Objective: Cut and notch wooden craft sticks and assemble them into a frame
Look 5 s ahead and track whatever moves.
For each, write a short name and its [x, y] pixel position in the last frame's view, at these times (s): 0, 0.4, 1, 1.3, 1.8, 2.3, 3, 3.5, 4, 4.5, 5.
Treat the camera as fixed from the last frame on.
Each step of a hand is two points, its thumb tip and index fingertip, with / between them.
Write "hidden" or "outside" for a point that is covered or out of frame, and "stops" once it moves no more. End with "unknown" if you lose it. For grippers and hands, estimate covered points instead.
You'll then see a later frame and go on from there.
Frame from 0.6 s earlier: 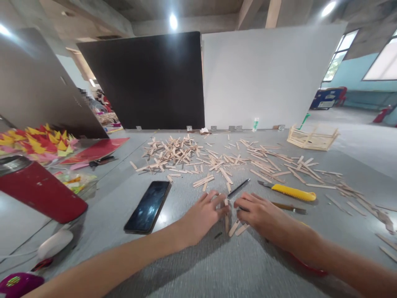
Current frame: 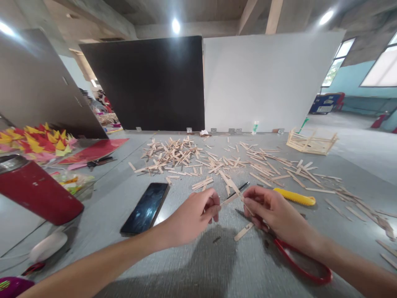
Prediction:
notched wooden craft stick: [228, 201] [233, 205] [236, 208] [232, 207] [231, 201] [245, 217] [245, 210] [249, 223] hidden hidden [253, 255]
notched wooden craft stick: [236, 190] [242, 187] [242, 194] [249, 185] [236, 212] [238, 228] [226, 210] [234, 223] [223, 206] [220, 205] [236, 240]
notched wooden craft stick: [244, 231] [244, 231] [244, 231] [244, 231] [244, 231] [244, 231] [244, 231] [244, 231] [244, 231] [231, 223] [248, 212]
left hand: [218, 206]/[217, 213] [224, 208]/[220, 217] [229, 210]/[226, 218] [225, 212]/[225, 221] [230, 211]/[232, 198] [237, 216]/[233, 221] [228, 201]/[224, 206] [239, 218]/[228, 206] [230, 200]/[228, 209] [227, 196]/[231, 201] [248, 235]/[254, 249]
right hand: [241, 198]/[244, 207] [248, 195]/[248, 202] [247, 199]/[247, 216] [253, 191]/[256, 208] [236, 215]/[240, 230] [248, 201]/[249, 214] [257, 198]/[264, 224] [246, 209]/[256, 238] [252, 217]/[254, 228] [247, 221]/[245, 231] [252, 217]/[249, 224]

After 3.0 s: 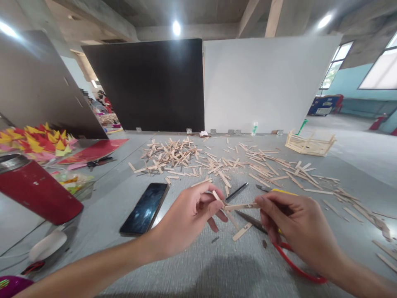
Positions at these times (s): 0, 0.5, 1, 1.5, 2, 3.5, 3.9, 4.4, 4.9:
notched wooden craft stick: [241, 207] [242, 218] [235, 201] [233, 200] [253, 253] [253, 257] [250, 254] [243, 222] [247, 217]
notched wooden craft stick: [225, 209] [232, 222] [222, 206] [219, 204] [234, 239] [233, 241] [241, 226] [233, 220] [237, 228]
notched wooden craft stick: [242, 232] [242, 232] [242, 232] [230, 222] [246, 209] [241, 223] [232, 231] [231, 214] [229, 218]
left hand: [227, 201]/[223, 206] [237, 217]/[227, 206] [228, 200]/[227, 208] [225, 196]/[229, 201] [245, 234]/[251, 248] [239, 236]/[242, 244] [240, 233]/[240, 239] [230, 213]/[235, 221] [236, 221]/[233, 211]
right hand: [255, 198]/[262, 223] [244, 209]/[254, 238] [250, 217]/[252, 228] [245, 221]/[244, 231] [250, 217]/[247, 224] [264, 237]/[245, 223] [260, 248]/[239, 224] [243, 224]/[248, 238] [248, 223]/[257, 239]

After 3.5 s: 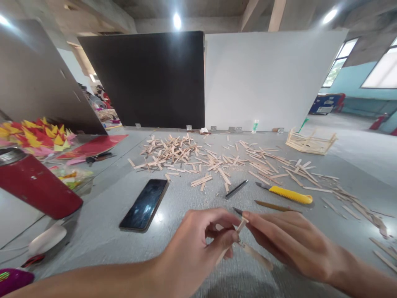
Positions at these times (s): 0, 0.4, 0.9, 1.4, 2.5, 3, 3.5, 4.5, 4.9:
notched wooden craft stick: [253, 252] [250, 250] [243, 219] [248, 214] [249, 226] [246, 214] [247, 214] [244, 209] [247, 212]
notched wooden craft stick: [233, 237] [242, 222] [233, 216] [237, 224] [237, 209] [237, 212] [240, 221] [235, 223] [238, 233]
notched wooden craft stick: [244, 219] [236, 228] [234, 211] [230, 214] hidden [247, 233] [253, 225] [221, 215] [234, 225]
left hand: [239, 232]/[242, 240] [241, 229]/[240, 235] [231, 210]/[235, 217] [237, 217]/[234, 207] [240, 231]/[244, 224] [234, 219]/[228, 251] [233, 233]/[235, 248] [242, 224]/[245, 253] [247, 225]/[243, 222]
right hand: [265, 233]/[246, 219] [260, 244]/[240, 220] [244, 221]/[248, 234] [248, 220]/[257, 235] [249, 223]/[254, 241] [252, 225]/[255, 211] [260, 261]/[240, 246] [251, 239]/[251, 241] [245, 233]/[242, 240]

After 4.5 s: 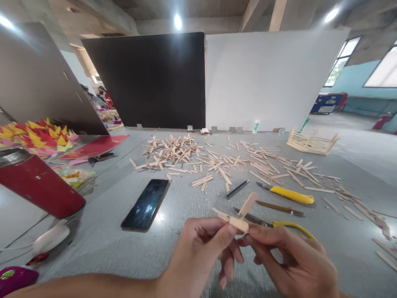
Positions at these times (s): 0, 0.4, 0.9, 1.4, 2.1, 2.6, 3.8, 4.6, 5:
notched wooden craft stick: [236, 223] [239, 233] [237, 221] [239, 225] [240, 219] [244, 225] [250, 230] [251, 231] [248, 228]
notched wooden craft stick: [222, 214] [234, 225] hidden hidden hidden hidden hidden [225, 227] [236, 226]
left hand: [243, 224]/[246, 253] [248, 225]/[244, 222] [246, 223]/[236, 227] [251, 234]/[237, 224] [249, 233]/[242, 213] [247, 235]/[235, 222] [242, 232]/[243, 230] [236, 224]/[236, 224] [236, 224]/[236, 221]
right hand: [252, 239]/[251, 241] [246, 233]/[242, 240] [243, 238]/[236, 241] [239, 230]/[245, 245] [246, 221]/[244, 243] [251, 223]/[248, 239] [253, 226]/[251, 238] [258, 230]/[261, 243] [251, 228]/[247, 229]

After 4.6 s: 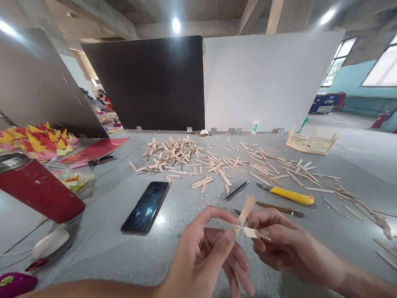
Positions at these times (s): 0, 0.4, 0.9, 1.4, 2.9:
notched wooden craft stick: [250, 233] [248, 229] [238, 225] [244, 236] [243, 232]
notched wooden craft stick: [225, 229] [235, 228] [247, 226] [220, 229] hidden
left hand: [235, 226]/[235, 226] [235, 226]/[235, 223] [240, 227]/[236, 227] [236, 224]/[237, 221] [241, 230]/[236, 235]
right hand: [257, 232]/[260, 245] [251, 230]/[246, 231] [239, 233]/[239, 232] [240, 240]/[241, 240] [243, 227]/[244, 237]

